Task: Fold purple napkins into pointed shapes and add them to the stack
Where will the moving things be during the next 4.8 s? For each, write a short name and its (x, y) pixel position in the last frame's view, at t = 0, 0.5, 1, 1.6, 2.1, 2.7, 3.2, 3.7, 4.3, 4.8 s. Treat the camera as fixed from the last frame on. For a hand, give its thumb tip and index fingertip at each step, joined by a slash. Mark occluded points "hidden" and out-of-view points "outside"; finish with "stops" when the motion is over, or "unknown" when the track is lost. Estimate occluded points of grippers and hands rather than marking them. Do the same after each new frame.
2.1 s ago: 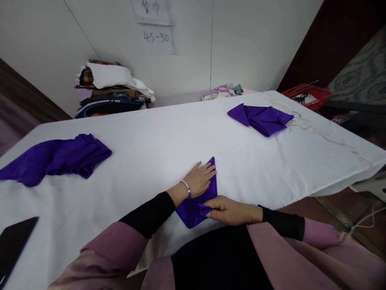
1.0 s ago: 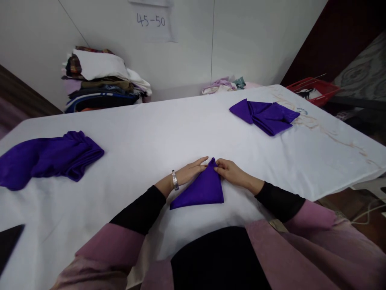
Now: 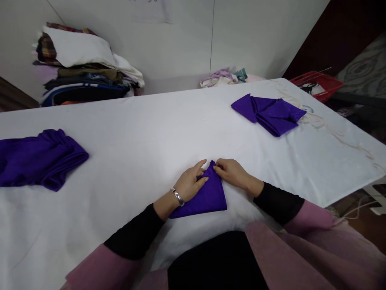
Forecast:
purple satin napkin: (206, 196) (208, 196) (207, 195) (206, 194) (206, 192) (208, 193) (208, 193) (210, 199) (207, 199) (190, 173)
left hand: (206, 179)/(208, 160) (206, 183)/(211, 169) (193, 201)/(196, 183) (177, 210)/(171, 196) (174, 216)/(165, 200) (179, 215)/(172, 199) (184, 213)/(178, 202) (182, 221)/(179, 213) (180, 219)/(178, 211) (149, 210)/(149, 191)
right hand: (214, 167)/(217, 171) (214, 167)/(218, 171) (213, 165)/(217, 166) (214, 165)/(218, 165) (215, 165)/(219, 165) (215, 165)/(216, 158) (216, 166)/(215, 163) (216, 169)/(215, 167) (216, 168)/(216, 170) (229, 164)/(222, 156)

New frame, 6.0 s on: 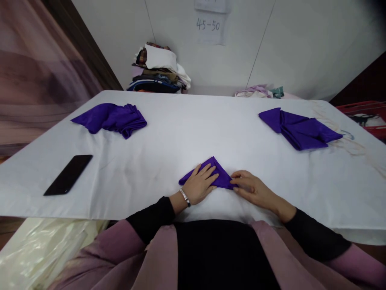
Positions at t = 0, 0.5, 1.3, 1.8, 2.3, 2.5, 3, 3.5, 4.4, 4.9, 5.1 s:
left hand: (216, 188)/(220, 176) (218, 191)/(221, 177) (183, 182)/(184, 182) (182, 179)/(188, 176) (180, 178)/(185, 178) (178, 177)/(183, 177) (196, 193)/(197, 178) (186, 178)/(188, 176) (185, 179)/(190, 174) (185, 177)/(189, 174) (187, 180)/(193, 173)
right hand: (236, 186)/(229, 183) (210, 167)/(209, 157) (205, 182)/(203, 166) (208, 184)/(203, 169) (209, 186)/(200, 176) (204, 193)/(199, 178) (203, 195)/(199, 179) (205, 189)/(201, 174) (207, 186)/(202, 175) stops

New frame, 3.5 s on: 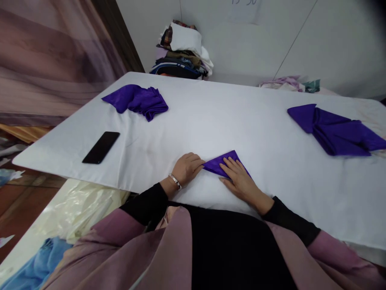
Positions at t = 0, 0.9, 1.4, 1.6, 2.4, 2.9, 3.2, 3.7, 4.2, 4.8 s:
left hand: (204, 165)/(205, 164) (203, 166)/(207, 162) (202, 164)/(206, 162) (204, 168)/(210, 162) (203, 165)/(212, 164) (227, 175)/(229, 159) (228, 173)/(231, 157) (232, 170)/(233, 154) (228, 151)/(231, 151) (229, 151)/(231, 152)
right hand: (221, 179)/(219, 164) (224, 176)/(219, 165) (223, 176)/(218, 165) (223, 176)/(218, 165) (219, 179)/(216, 166) (240, 166)/(234, 155) (235, 160)/(234, 147) (232, 161)/(231, 149) (231, 160)/(231, 150) (230, 162)/(228, 154)

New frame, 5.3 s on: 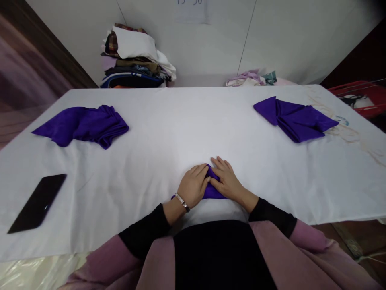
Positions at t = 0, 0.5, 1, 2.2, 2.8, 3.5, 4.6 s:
left hand: (208, 177)/(211, 167) (215, 184)/(212, 168) (218, 187)/(215, 167) (218, 185)/(216, 167) (218, 185)/(215, 167) (213, 184)/(214, 167) (203, 187)/(198, 168)
right hand: (209, 179)/(206, 168) (214, 182)/(212, 167) (230, 192)/(225, 180) (235, 202)/(232, 180) (219, 222)/(221, 189) (203, 220)/(206, 180) (212, 205)/(214, 175)

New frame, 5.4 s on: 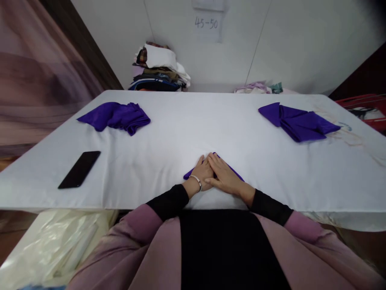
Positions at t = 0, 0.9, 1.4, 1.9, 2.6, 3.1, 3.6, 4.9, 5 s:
left hand: (219, 179)/(220, 160) (185, 177)/(188, 178) (191, 182)/(194, 169) (193, 178)/(195, 170) (188, 176)/(193, 168) (188, 176)/(196, 172) (194, 174)/(196, 172) (179, 177)/(184, 174) (180, 176)/(184, 171)

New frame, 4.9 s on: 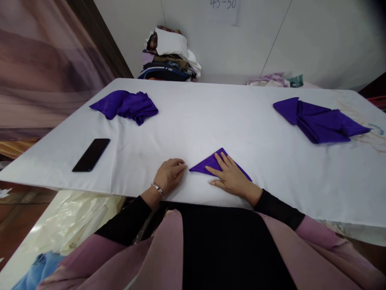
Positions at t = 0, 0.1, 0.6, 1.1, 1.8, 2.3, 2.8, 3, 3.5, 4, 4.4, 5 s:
purple satin napkin: (219, 164) (219, 164) (219, 164) (219, 164) (222, 164) (222, 162) (216, 129) (216, 127) (213, 127) (218, 127) stops
left hand: (184, 169)/(189, 167) (184, 168)/(189, 164) (190, 168)/(190, 171) (223, 173)/(223, 156) (223, 165)/(221, 155) (222, 153)/(219, 153) (215, 124)/(213, 124) (214, 123)/(212, 123) (211, 123)/(210, 117) (223, 130)/(219, 121) stops

